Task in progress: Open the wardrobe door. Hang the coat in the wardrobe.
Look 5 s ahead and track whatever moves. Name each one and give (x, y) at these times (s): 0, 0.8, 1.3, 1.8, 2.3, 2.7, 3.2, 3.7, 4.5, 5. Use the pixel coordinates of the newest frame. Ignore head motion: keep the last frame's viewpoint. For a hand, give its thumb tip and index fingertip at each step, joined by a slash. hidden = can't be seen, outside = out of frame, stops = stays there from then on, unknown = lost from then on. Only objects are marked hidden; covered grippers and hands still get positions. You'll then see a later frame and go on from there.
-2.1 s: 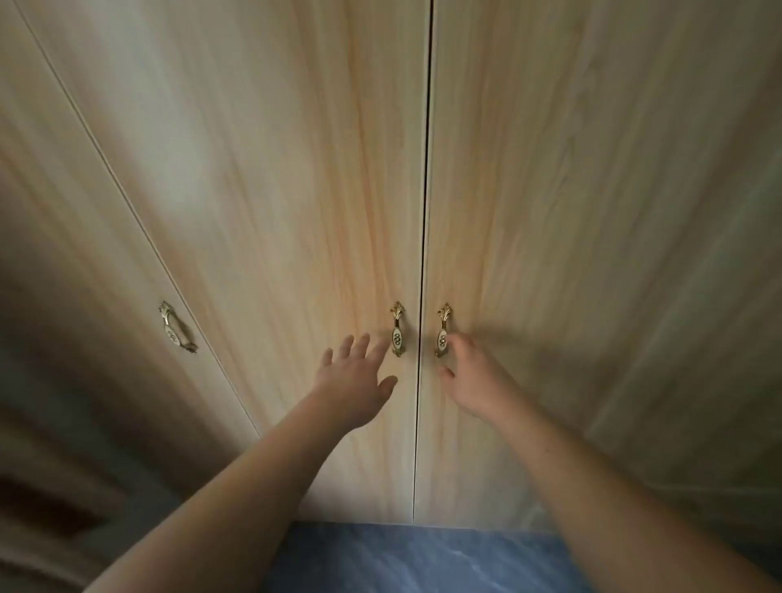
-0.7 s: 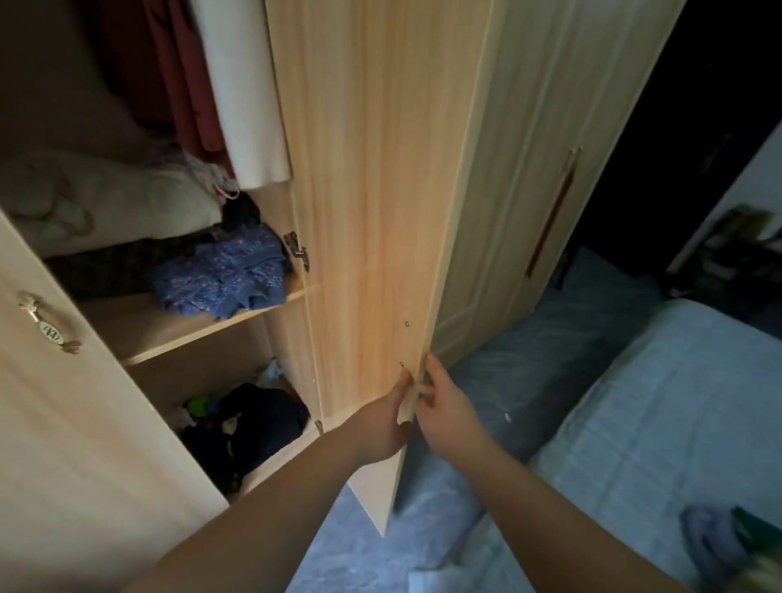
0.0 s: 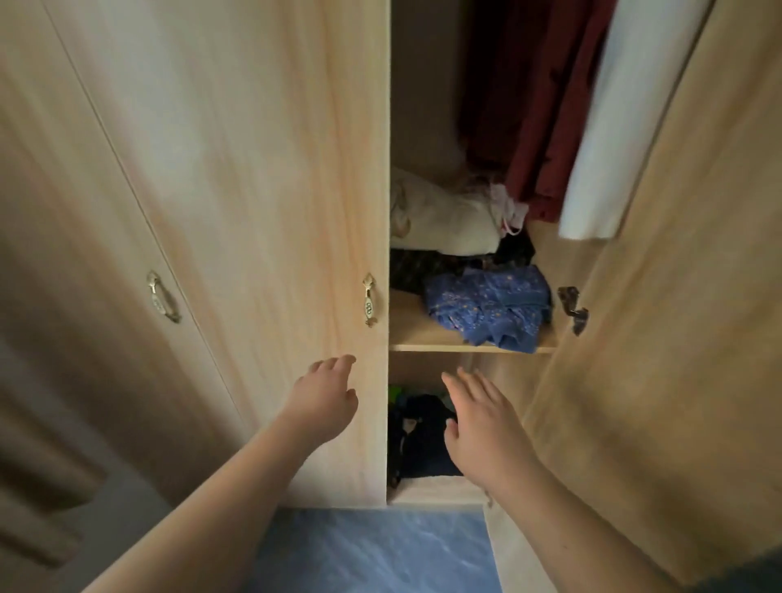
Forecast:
light wooden wardrobe door: (263, 232) (254, 208) (30, 316) outside outside outside hidden hidden hidden hidden
left hand: (351, 384)/(352, 351) (340, 378)/(344, 339) (177, 517)/(147, 453) outside outside unknown
right hand: (449, 416)/(446, 368) (355, 300)/(360, 273) (111, 490)/(90, 422) outside outside unknown

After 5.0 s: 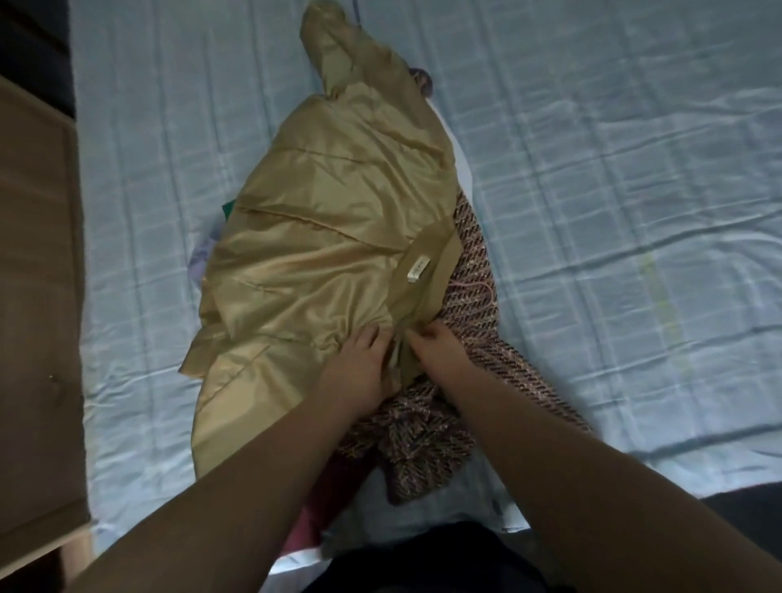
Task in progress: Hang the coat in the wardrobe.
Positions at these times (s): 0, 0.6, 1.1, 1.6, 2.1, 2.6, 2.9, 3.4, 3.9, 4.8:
tan coat on a pink hanger: (320, 251) (321, 251) (352, 375) (472, 416) hidden hidden hidden outside outside hidden
left hand: (393, 374)/(389, 324) (383, 365)/(396, 334) (308, 334)/(317, 231) unknown
right hand: (404, 332)/(413, 339) (416, 313)/(418, 300) (496, 392)/(480, 382) unknown

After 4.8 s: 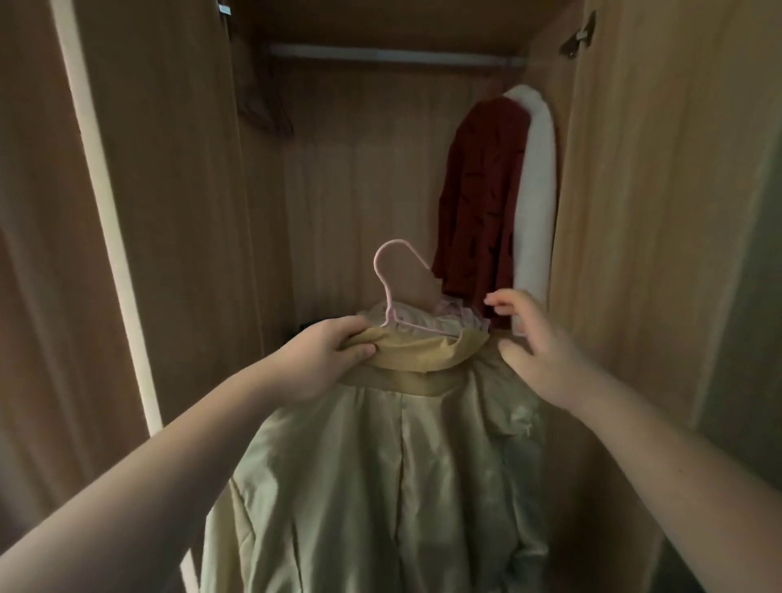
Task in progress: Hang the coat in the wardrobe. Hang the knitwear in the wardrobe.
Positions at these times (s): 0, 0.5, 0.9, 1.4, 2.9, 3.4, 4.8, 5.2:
tan coat on a pink hanger: (391, 471) (440, 369) (448, 325) (437, 272) (479, 150) (483, 166) (510, 331) hidden
left hand: (373, 347)/(366, 353) (394, 303)/(373, 300) (420, 253)/(422, 263) (437, 216)/(448, 219) (449, 105)/(451, 104) (465, 142)/(463, 126) (659, 509)/(666, 468) outside
right hand: (489, 344)/(480, 308) (461, 280)/(469, 283) (456, 254)/(452, 248) (434, 204)/(436, 225) (492, 82)/(493, 80) (488, 99)/(490, 94) (714, 560)/(753, 523) unknown

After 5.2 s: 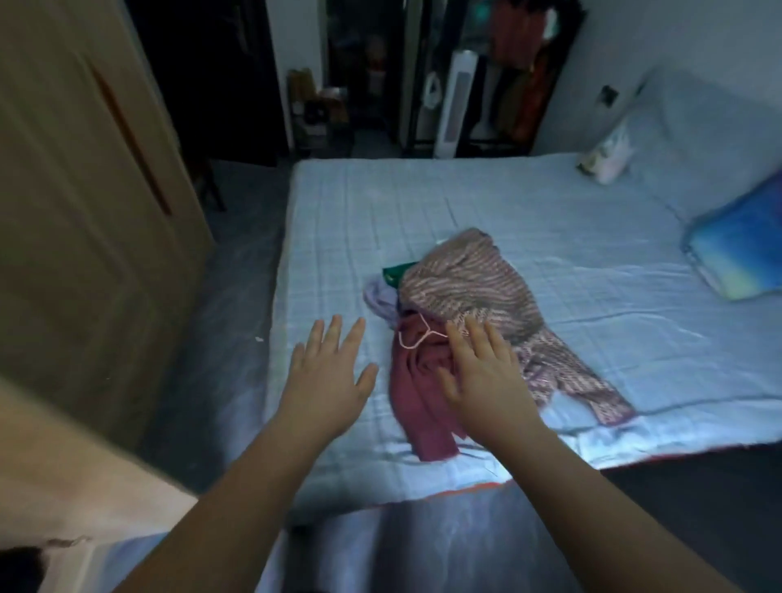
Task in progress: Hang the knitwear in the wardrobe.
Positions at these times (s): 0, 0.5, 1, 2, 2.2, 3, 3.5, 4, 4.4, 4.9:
purple-trimmed knit jacket on a hanger: (483, 293) (483, 293) (470, 296) (483, 285) (498, 276) (576, 243) (536, 220) (481, 177) (411, 323) outside
left hand: (373, 362)/(357, 316) (416, 332)/(405, 304) (415, 323)/(409, 307) (428, 275)/(422, 266) (444, 256)/(445, 229) (629, 76)/(620, 77) (597, 63)/(577, 68) outside (237, 279)/(202, 114) unknown
right hand: (443, 374)/(453, 328) (475, 346)/(482, 318) (461, 338)/(464, 331) (483, 293)/(483, 290) (516, 259)/(513, 250) (749, 93)/(749, 90) (718, 90)/(708, 95) outside (568, 46)/(556, 51) (382, 246)/(324, 223)

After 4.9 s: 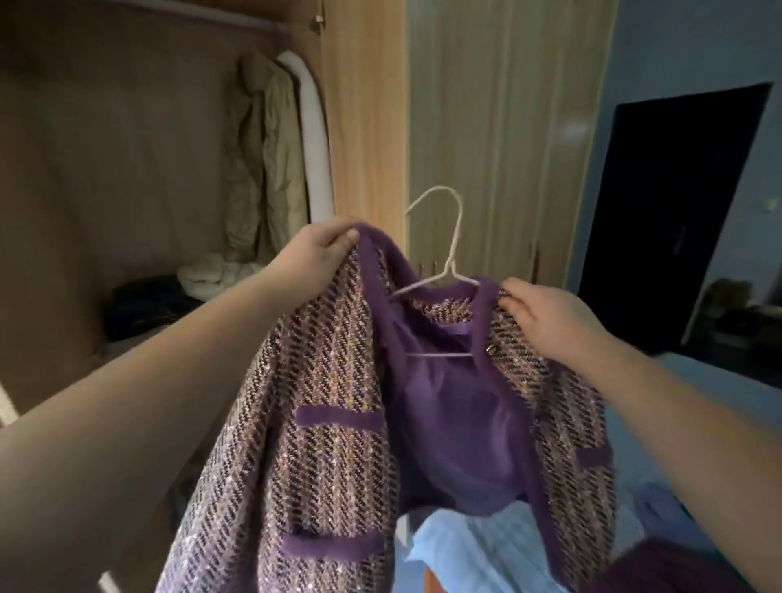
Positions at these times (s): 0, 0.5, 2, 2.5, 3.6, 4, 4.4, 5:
purple-trimmed knit jacket on a hanger: (409, 422) (420, 442) (392, 374) (387, 360) (228, 287) (239, 237) (234, 202) (228, 134)
left hand: (356, 233)/(376, 235) (344, 333)/(338, 322) (336, 286)/(339, 280) (330, 309)/(326, 289) (197, 233)/(199, 235) (199, 185)/(193, 188) (198, 144)/(185, 145) (204, 103)/(194, 80)
right hand: (500, 299)/(497, 294) (500, 319)/(488, 315) (442, 306)/(441, 306) (406, 280)/(407, 283) (257, 241)/(252, 237) (253, 184)/(256, 183) (248, 148)/(255, 147) (246, 85)/(255, 86)

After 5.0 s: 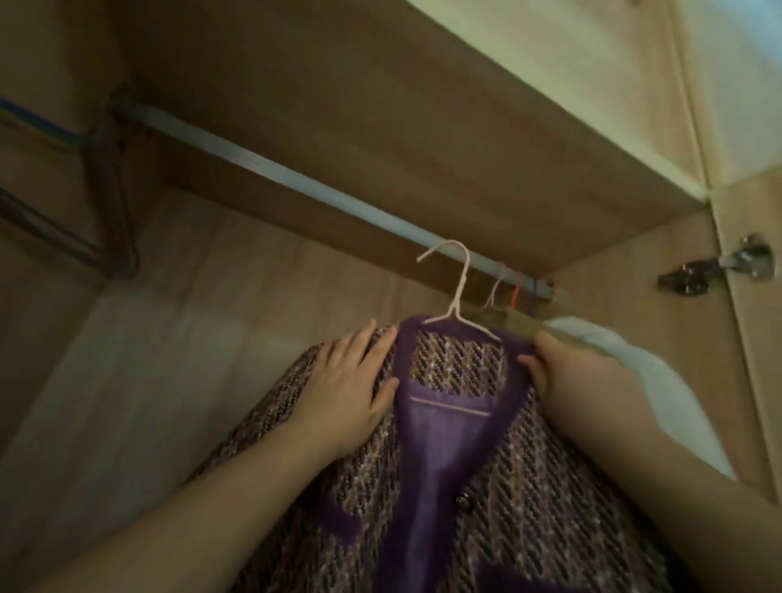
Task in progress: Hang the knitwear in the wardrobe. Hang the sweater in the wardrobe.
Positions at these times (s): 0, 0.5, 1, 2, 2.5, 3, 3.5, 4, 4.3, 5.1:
purple-trimmed knit jacket on a hanger: (446, 477) (440, 414) (469, 455) hidden hidden hidden hidden hidden hidden hidden
left hand: (393, 373)/(391, 324) (419, 352)/(421, 321) (437, 403)/(428, 364) unknown
right hand: (520, 357)/(537, 362) (514, 306)/(525, 302) (525, 331)/(530, 315) unknown

